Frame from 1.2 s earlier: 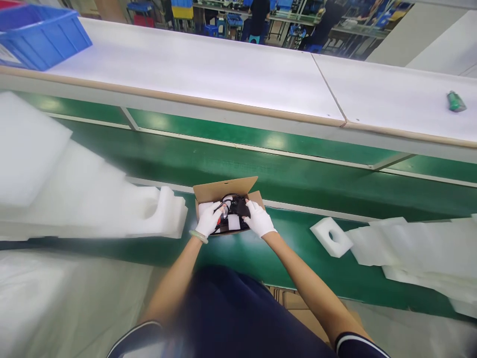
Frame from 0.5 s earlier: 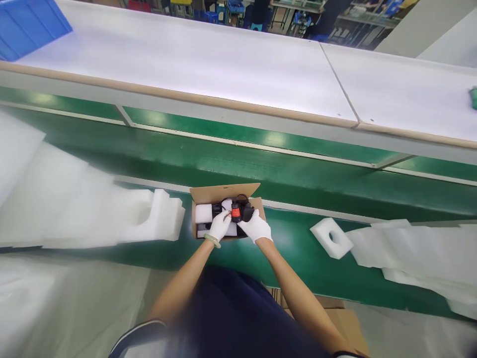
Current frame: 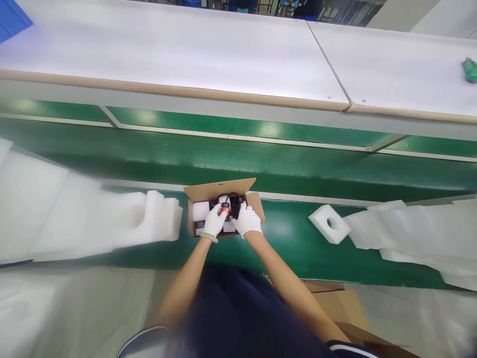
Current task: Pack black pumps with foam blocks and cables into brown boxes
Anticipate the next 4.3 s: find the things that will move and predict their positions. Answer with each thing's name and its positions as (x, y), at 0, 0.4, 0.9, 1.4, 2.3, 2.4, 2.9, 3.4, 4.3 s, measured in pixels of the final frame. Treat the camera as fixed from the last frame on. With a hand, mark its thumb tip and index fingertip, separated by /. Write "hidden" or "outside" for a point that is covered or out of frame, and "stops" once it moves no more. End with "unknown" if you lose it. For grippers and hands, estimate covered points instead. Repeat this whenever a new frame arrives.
brown cardboard box: (224, 210) (224, 210) (224, 210) (224, 210) (239, 212) (239, 212) (231, 218) stops
black pump assembly with foam blocks, cable and red connector: (232, 209) (239, 217) (232, 231) (228, 218) (232, 218) (230, 218) (225, 222) (225, 225) (223, 227)
left hand: (226, 210)/(226, 205) (222, 222)/(224, 216) (225, 231)/(233, 219) unknown
right hand: (234, 218)/(245, 201) (243, 221)/(247, 209) (237, 241)/(232, 232) (234, 217)/(231, 206) (236, 225)/(247, 209) (235, 227)/(247, 211) (231, 235)/(235, 223) (235, 231)/(233, 224) (226, 243)/(226, 224)

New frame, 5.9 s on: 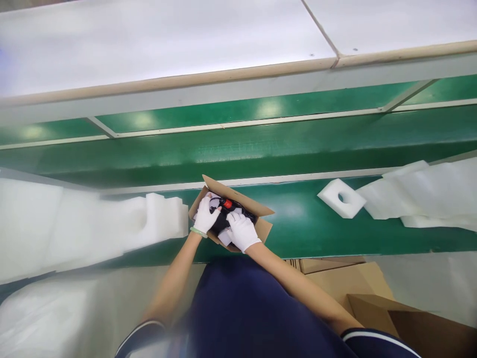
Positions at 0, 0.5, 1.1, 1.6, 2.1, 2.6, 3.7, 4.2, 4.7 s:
brown cardboard box: (230, 216) (230, 217) (235, 218) (241, 238) stops
black pump assembly with foam blocks, cable and red connector: (223, 219) (224, 217) (230, 216) (234, 232) (238, 239) (238, 238) (245, 243) (240, 247) (245, 243)
left hand: (219, 207)/(212, 194) (227, 199)/(230, 197) (227, 197)/(227, 200) (229, 231)/(229, 224) (239, 237)/(237, 227) (234, 246)/(235, 241) (245, 256)/(246, 240) (236, 253)/(242, 243) (245, 234)/(243, 230)
right hand: (227, 229)/(228, 217) (220, 226)/(229, 215) (214, 216)/(210, 204) (233, 242)/(233, 229) (243, 254)/(249, 232) (247, 249)/(249, 230) unknown

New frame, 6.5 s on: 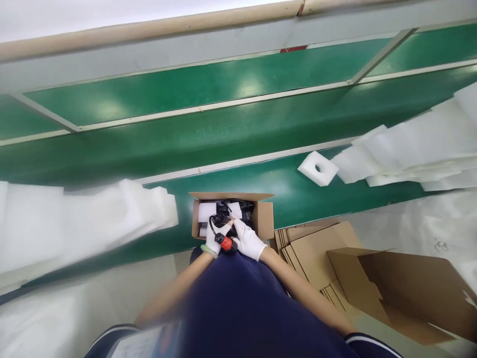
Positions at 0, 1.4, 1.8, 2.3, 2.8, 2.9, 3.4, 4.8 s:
brown cardboard box: (231, 216) (226, 210) (223, 211) (221, 212) (227, 210) (228, 210) (230, 209) (229, 204)
black pump assembly with foam blocks, cable and red connector: (225, 222) (223, 213) (219, 216) (217, 217) (222, 211) stops
left hand: (232, 220)/(229, 216) (216, 201)/(210, 199) (207, 208)/(202, 203) (213, 210)/(192, 201) (220, 212)/(211, 190) (220, 211)/(212, 189) (225, 207)/(213, 186) (217, 211)/(214, 206)
right hand: (234, 236)/(230, 218) (230, 232)/(232, 219) (231, 213)/(226, 211) (225, 212)/(219, 208) (229, 220)/(227, 212) (227, 225)/(228, 216) (227, 233)/(223, 221) (231, 217)/(222, 208)

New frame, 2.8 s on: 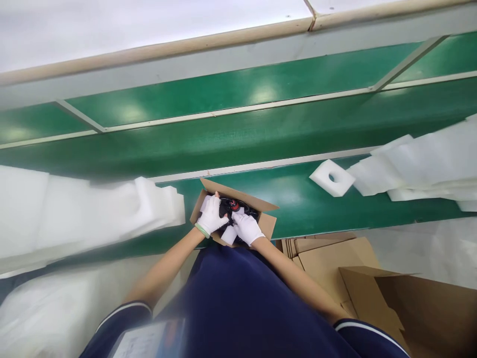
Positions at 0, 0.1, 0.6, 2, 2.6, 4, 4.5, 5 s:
brown cardboard box: (233, 214) (234, 214) (235, 213) (235, 208) (243, 206) (242, 212) stops
black pump assembly with foam blocks, cable and red connector: (227, 215) (228, 214) (231, 213) (228, 215) (232, 209) (233, 208) (238, 210) (238, 215)
left hand: (225, 215)/(218, 193) (225, 214)/(219, 192) (231, 211)/(220, 189) (223, 214)/(220, 209) (235, 200)/(232, 201) (236, 210)/(231, 205) (242, 232)/(241, 219) (244, 242)/(243, 238)
right hand: (234, 224)/(232, 216) (232, 229)/(233, 220) (231, 237)/(228, 224) (236, 221)/(228, 211) (229, 216)/(233, 202) (242, 229)/(244, 222) (253, 226)/(249, 226) (251, 236)/(249, 231)

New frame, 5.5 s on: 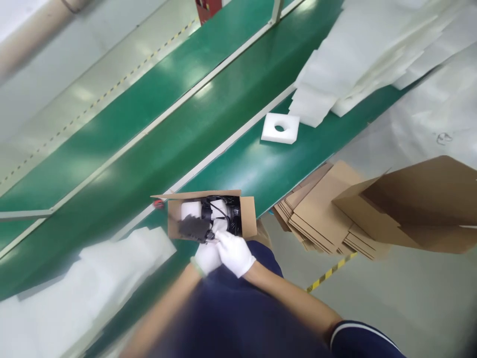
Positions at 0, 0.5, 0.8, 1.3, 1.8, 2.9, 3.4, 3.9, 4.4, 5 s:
brown cardboard box: (209, 216) (209, 216) (211, 216) (190, 217) stops
black pump assembly with foam blocks, cable and red connector: (200, 225) (184, 232) (191, 218) (183, 220) (193, 233) (203, 227) (202, 223) (179, 225) (193, 227) (206, 211)
left hand: (216, 247)/(220, 246) (164, 248)/(167, 225) (173, 222)/(173, 203) (162, 224)/(159, 209) (178, 251)/(181, 230) (208, 240)/(205, 221) (201, 232)/(198, 214) (172, 238)/(164, 226) (180, 245)/(182, 232) (202, 222)/(202, 219)
right hand: (216, 243)/(214, 239) (223, 226)/(217, 226) (227, 227)/(220, 223) (220, 222)/(225, 221) (224, 220)/(226, 221) (195, 212)/(192, 204) (204, 202)/(201, 199) (186, 232)/(181, 213) (187, 222)/(186, 214) (215, 210)/(201, 201)

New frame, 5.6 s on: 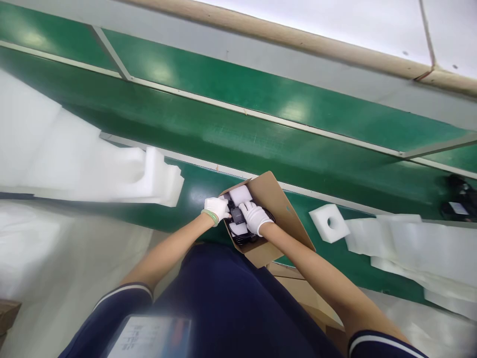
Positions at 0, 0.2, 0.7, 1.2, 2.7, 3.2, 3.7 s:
brown cardboard box: (261, 218) (261, 218) (261, 218) (261, 218) (245, 220) stops
left hand: (230, 216)/(224, 206) (231, 216)/(226, 205) (237, 241)/(237, 230) (231, 232)/(226, 221) (218, 245)/(217, 238) (197, 236)/(198, 226) (226, 230)/(234, 220)
right hand: (244, 218)/(240, 207) (248, 221)/(241, 207) (245, 212)/(242, 208) (246, 219)/(241, 207) (213, 227)/(212, 218) (211, 223)/(212, 223) (250, 220)/(253, 211)

